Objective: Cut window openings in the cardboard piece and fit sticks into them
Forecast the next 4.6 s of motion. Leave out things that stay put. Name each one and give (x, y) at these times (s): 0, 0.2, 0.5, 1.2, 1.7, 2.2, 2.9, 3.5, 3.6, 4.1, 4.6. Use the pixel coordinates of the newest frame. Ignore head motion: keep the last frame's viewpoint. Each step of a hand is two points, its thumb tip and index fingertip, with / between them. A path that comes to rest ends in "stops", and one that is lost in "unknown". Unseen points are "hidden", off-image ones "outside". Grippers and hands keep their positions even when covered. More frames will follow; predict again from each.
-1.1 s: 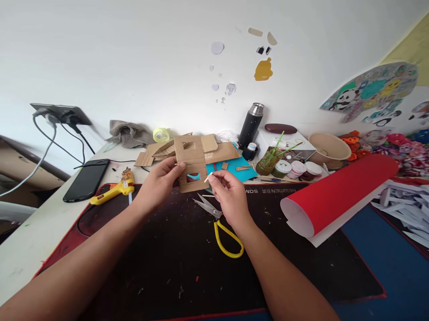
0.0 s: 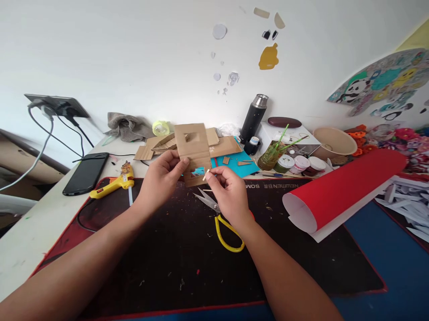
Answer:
cardboard panel with two window openings: (194, 154) (183, 150) (188, 153) (190, 157) (189, 158) (189, 160) (189, 160) (189, 156) (188, 153) (204, 173) (208, 177)
short pale stick: (206, 175) (210, 172) (211, 170) (212, 171) (212, 171) (213, 171) stops
left hand: (194, 158)/(191, 160) (187, 154)/(185, 152) (198, 163)/(195, 161) (208, 170)/(209, 161) (206, 171)/(207, 179) (206, 173)/(209, 164) (206, 174)/(206, 159) (206, 170)/(204, 163) (206, 170)/(201, 162) (205, 170)/(201, 175) (209, 183)/(207, 172)
right hand: (206, 172)/(207, 177) (210, 168)/(211, 174) (212, 166)/(212, 172) (212, 168)/(212, 174) (212, 169)/(212, 175) (212, 168)/(213, 175) (213, 166)/(214, 175) (212, 167)/(214, 176) (212, 166)/(214, 175) (213, 168)/(215, 173) (215, 166)/(217, 173)

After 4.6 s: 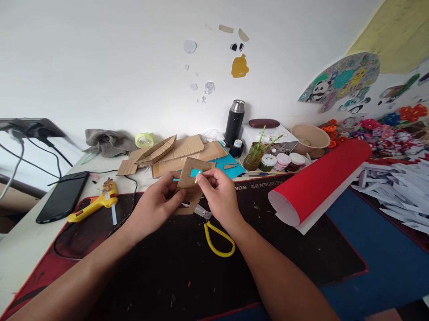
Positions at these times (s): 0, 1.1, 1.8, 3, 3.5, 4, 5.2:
cardboard panel with two window openings: (191, 185) (188, 191) (187, 192) (187, 191) (187, 190) (178, 184) (181, 182)
left hand: (191, 191)/(190, 180) (191, 185)/(193, 182) (189, 186)/(189, 185) (191, 185)/(190, 184) (190, 183)/(188, 181) (178, 172)/(179, 175) (168, 165)/(172, 168)

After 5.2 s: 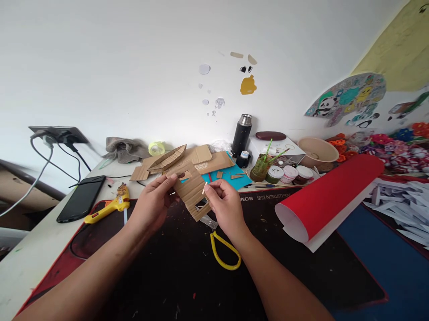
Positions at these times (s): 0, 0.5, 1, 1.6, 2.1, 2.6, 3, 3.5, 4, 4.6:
cardboard panel with two window openings: (191, 190) (203, 179) (207, 186) (208, 187) (208, 187) (208, 187) (207, 186) (204, 188) (199, 198) (193, 211)
short pale stick: (204, 188) (204, 188) (203, 189) (203, 189) (203, 190) (203, 189) (204, 188) (200, 190) (201, 186) (196, 191)
left hand: (181, 174)/(183, 176) (194, 183)/(191, 179) (202, 192)/(204, 187) (203, 195)/(199, 202) (202, 196)/(201, 201) (205, 197)/(207, 192) (205, 197)/(207, 192) (205, 199)/(202, 196) unknown
right hand: (205, 183)/(208, 191) (203, 186)/(206, 192) (203, 186)/(204, 191) (201, 188)/(203, 193) (202, 188)/(204, 194) (202, 187)/(205, 194) (203, 187)/(205, 194) (201, 188)/(202, 193) (203, 187)/(200, 190) (198, 190)/(199, 197)

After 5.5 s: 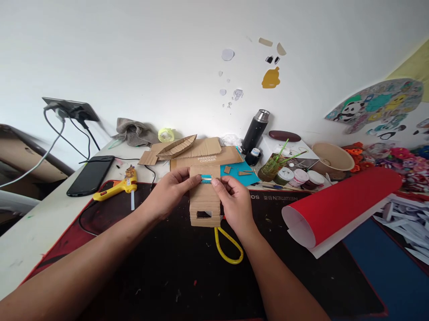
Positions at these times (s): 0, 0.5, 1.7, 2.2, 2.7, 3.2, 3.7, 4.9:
right hand: (212, 179)/(214, 188) (214, 178)/(214, 187) (212, 180)/(209, 184) (211, 182)/(209, 189) (210, 183)/(211, 192) (219, 176)/(214, 186) (213, 179)/(212, 188) (213, 180)/(218, 195)

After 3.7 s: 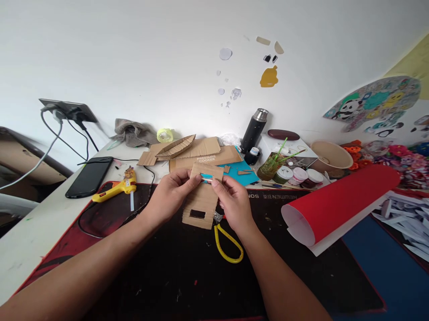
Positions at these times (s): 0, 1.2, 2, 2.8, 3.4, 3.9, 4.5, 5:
left hand: (204, 175)/(204, 183) (207, 180)/(206, 182) (209, 180)/(210, 180) (208, 180)/(209, 177) (211, 185)/(213, 180) (208, 182)/(207, 183) (207, 181)/(208, 180) (210, 184)/(211, 179)
right hand: (212, 179)/(211, 188) (212, 180)/(217, 195) (213, 180)/(217, 194) (210, 181)/(208, 185) (215, 180)/(213, 184) (214, 181)/(212, 185) (213, 181)/(211, 187) (215, 179)/(210, 181)

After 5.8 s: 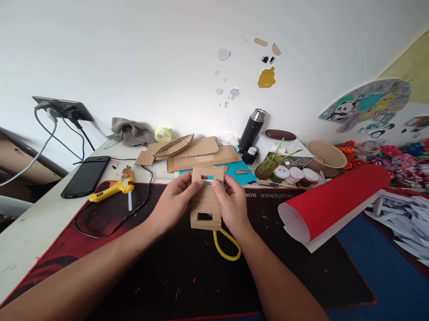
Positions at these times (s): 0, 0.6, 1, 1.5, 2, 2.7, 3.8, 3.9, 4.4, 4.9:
cardboard panel with two window openings: (206, 198) (208, 198) (207, 198) (204, 200) (204, 199) (203, 198) (202, 199) (202, 200) (196, 194) (192, 193)
left hand: (208, 181)/(209, 178) (208, 180)/(209, 179) (207, 178)/(209, 181) (207, 177)/(208, 181) (207, 178)/(209, 179) (198, 170)/(204, 178) (205, 174)/(206, 182) (207, 176)/(208, 181) (202, 173)/(204, 176) (196, 167)/(196, 179)
right hand: (212, 179)/(210, 183) (213, 179)/(212, 186) (212, 180)/(211, 186) (211, 180)/(208, 186) (211, 180)/(208, 181) (218, 175)/(215, 187) (211, 178)/(206, 175) (211, 178)/(206, 175) (208, 179)/(204, 185) (206, 180)/(205, 187)

